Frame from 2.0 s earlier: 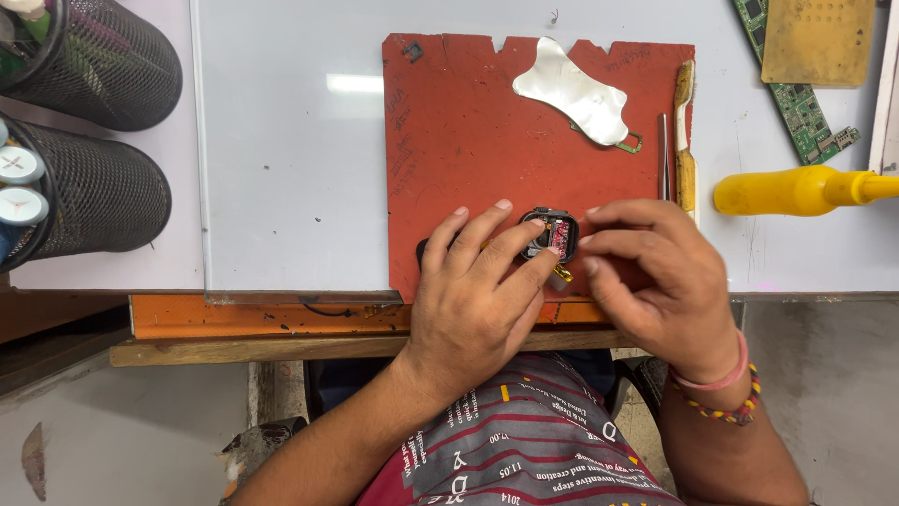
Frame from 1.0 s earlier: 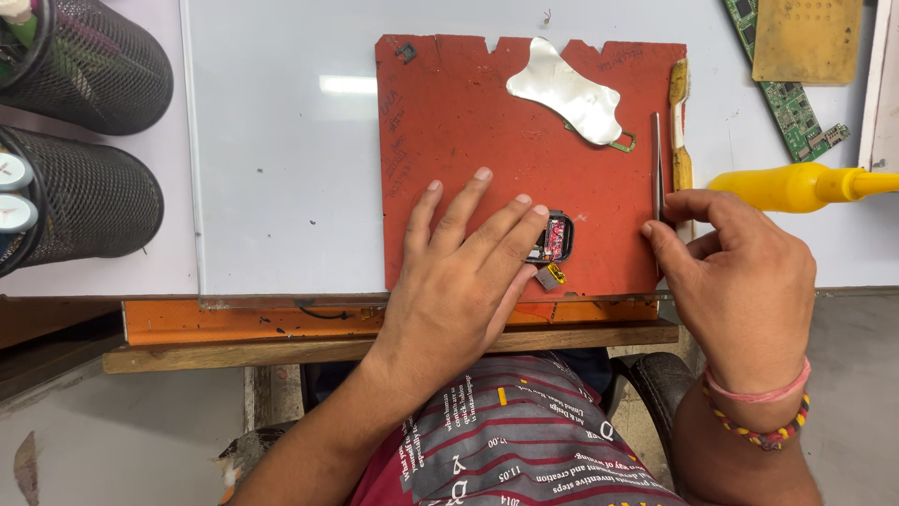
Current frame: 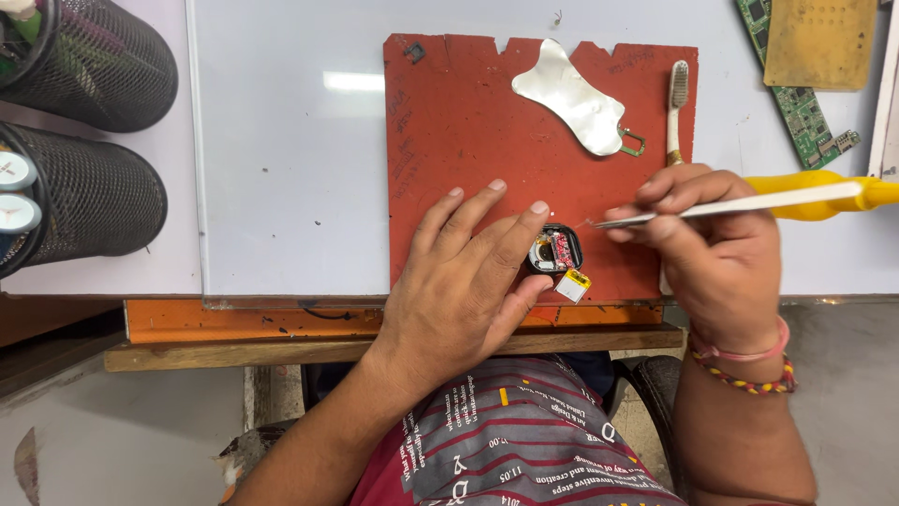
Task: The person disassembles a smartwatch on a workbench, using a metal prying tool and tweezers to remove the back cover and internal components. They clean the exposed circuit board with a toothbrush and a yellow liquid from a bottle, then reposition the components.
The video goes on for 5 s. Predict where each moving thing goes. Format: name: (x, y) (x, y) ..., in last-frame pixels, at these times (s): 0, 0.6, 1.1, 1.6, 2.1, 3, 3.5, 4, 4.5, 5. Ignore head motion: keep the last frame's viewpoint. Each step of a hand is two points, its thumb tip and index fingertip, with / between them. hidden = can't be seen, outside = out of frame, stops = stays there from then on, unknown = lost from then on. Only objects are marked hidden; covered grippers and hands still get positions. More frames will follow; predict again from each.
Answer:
metal tweezers: (730, 207) (677, 241) (672, 244) (669, 248) (670, 251) (661, 258) (655, 263) (657, 274) (660, 270) (719, 258)
right hand: (663, 219)/(676, 210) (599, 247)/(619, 243) (595, 248)/(619, 246) (594, 251)/(616, 250) (593, 250)/(616, 253) (588, 255)/(606, 254) (585, 255)/(602, 254) (581, 257)/(603, 259) (583, 257)/(605, 260) (617, 242)/(650, 249)

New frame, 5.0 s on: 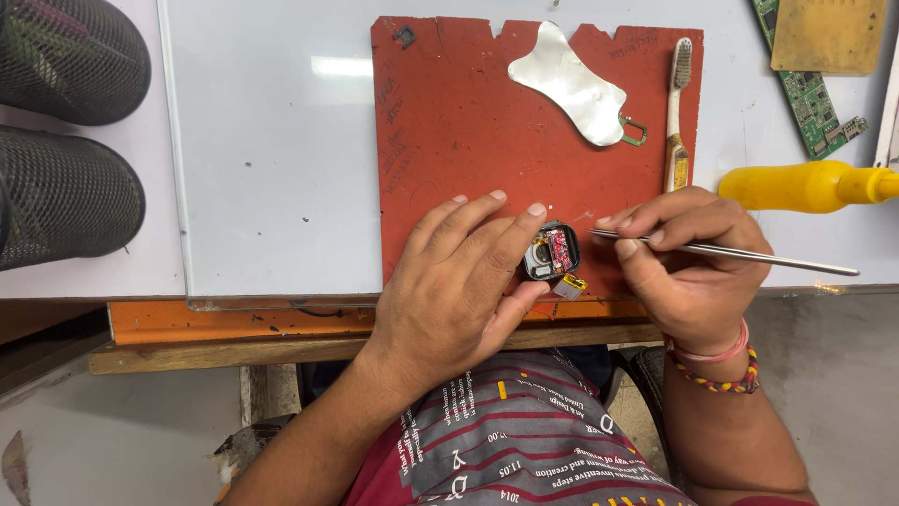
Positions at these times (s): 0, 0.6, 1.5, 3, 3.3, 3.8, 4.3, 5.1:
metal tweezers: (723, 252) (679, 253) (683, 257) (641, 294) stops
right hand: (617, 235)/(651, 242) (594, 245)/(618, 245) (594, 249)/(619, 249) (574, 277)/(594, 273) stops

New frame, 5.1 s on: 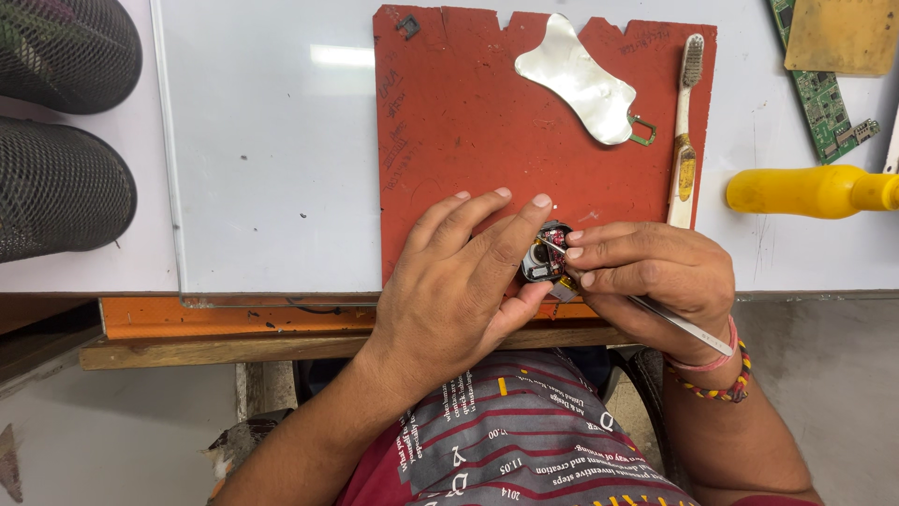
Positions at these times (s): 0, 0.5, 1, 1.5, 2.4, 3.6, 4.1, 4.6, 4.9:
metal tweezers: (636, 297) (639, 294) (649, 290) (674, 282) (654, 282) (653, 280) (656, 281) (645, 287) (645, 287)
left hand: (547, 291)/(542, 200) (547, 288)/(541, 199) (547, 287)/(539, 197) (548, 287)/(539, 219) (548, 290)/(536, 241) (548, 287)/(536, 243) (546, 287)/(533, 245) (547, 288)/(532, 251) (547, 289)/(537, 244)
right hand: (573, 280)/(591, 276) (576, 276)/(591, 272) (575, 267)/(602, 266) (585, 261)/(625, 251) (574, 258)/(606, 254) (571, 260)/(603, 253) (577, 259)/(611, 257) (564, 267)/(600, 257) (564, 268)/(598, 257)

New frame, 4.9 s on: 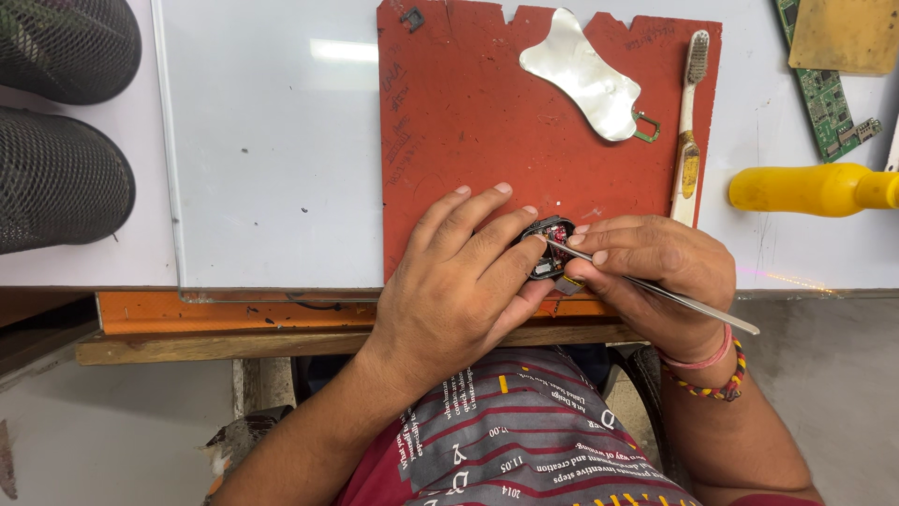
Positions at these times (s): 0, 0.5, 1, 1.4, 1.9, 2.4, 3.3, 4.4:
metal tweezers: (650, 285) (694, 272) (694, 272) (707, 268) (719, 257) (733, 261) (658, 303) (674, 288)
left hand: (551, 287)/(541, 241) (548, 288)/(537, 235) (549, 286)/(539, 219) (550, 285)/(540, 209) (560, 305)/(535, 205) (552, 291)/(547, 192) (563, 290)/(535, 200) (565, 291)/(535, 200)
right hand: (567, 266)/(602, 255) (615, 246)/(649, 245) (615, 247)/(649, 247) (627, 246)/(657, 246) (646, 232)/(684, 224) (648, 241)/(683, 230) (577, 274)/(601, 270) (597, 267)/(622, 263)

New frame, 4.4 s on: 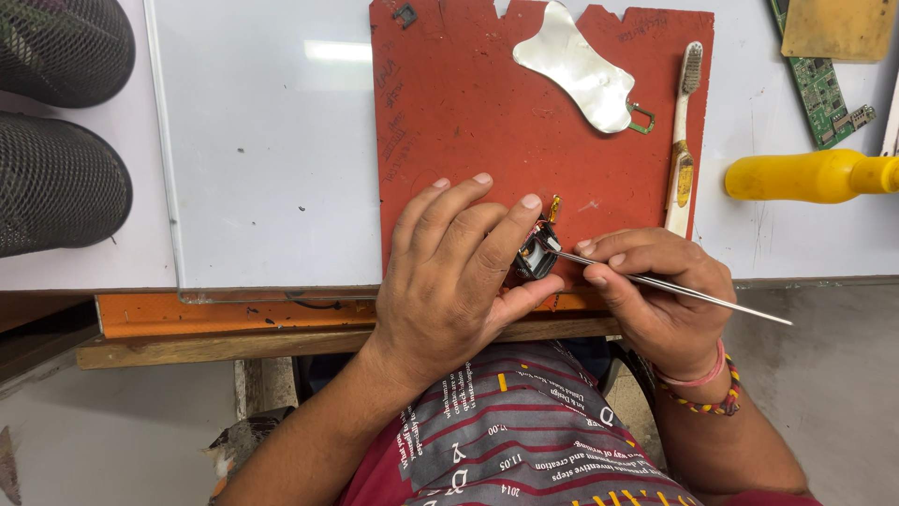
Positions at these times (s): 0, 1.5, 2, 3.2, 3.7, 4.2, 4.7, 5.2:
metal tweezers: (671, 287) (670, 250) (729, 242) (588, 234) (582, 218) (600, 218) (706, 210) (693, 280)
left hand: (563, 291)/(532, 201) (558, 291)/(544, 215) (560, 289)/(539, 209) (564, 290)/(541, 213) (556, 278)/(541, 207) (553, 276)/(535, 200) (556, 280)/(534, 207) (559, 285)/(536, 230)
right hand: (595, 267)/(620, 262) (596, 256)/(612, 249) (672, 231)/(651, 242) (562, 255)/(562, 240) (568, 257)/(570, 235) (594, 245)/(590, 234) (710, 237)/(663, 241) (702, 259)/(670, 258)

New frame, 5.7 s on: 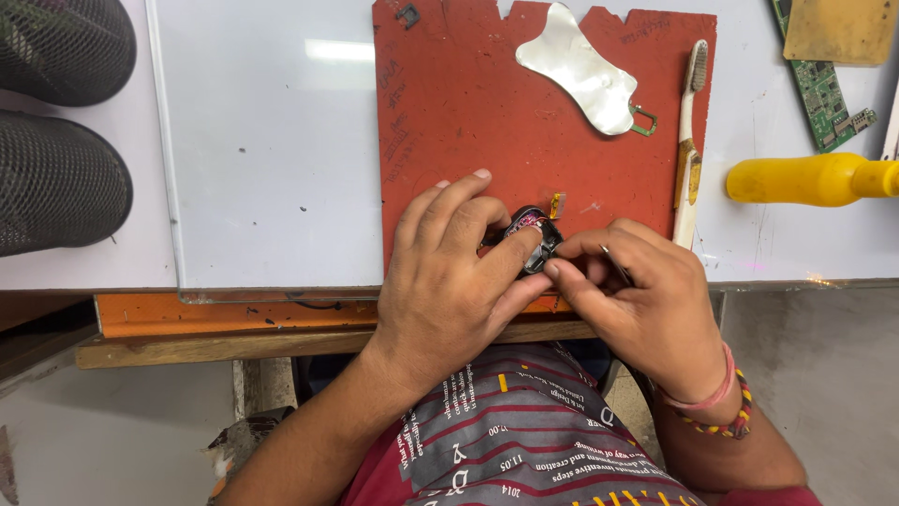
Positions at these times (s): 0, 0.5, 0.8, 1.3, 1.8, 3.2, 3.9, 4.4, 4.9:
metal tweezers: (618, 267) (606, 250) (607, 240) (575, 297) (747, 267) (660, 294) stops
left hand: (550, 282)/(532, 236) (554, 282)/(539, 219) (560, 287)/(541, 216) (564, 288)/(541, 215) (564, 288)/(550, 232) (562, 289)/(542, 237) (562, 285)/(542, 235) (561, 284)/(530, 221) (556, 284)/(539, 232)
right hand: (560, 271)/(569, 254) (561, 252)/(577, 242) (565, 244)/(577, 228) (578, 284)/(559, 233) (700, 246)/(653, 238) (599, 264)/(629, 278) stops

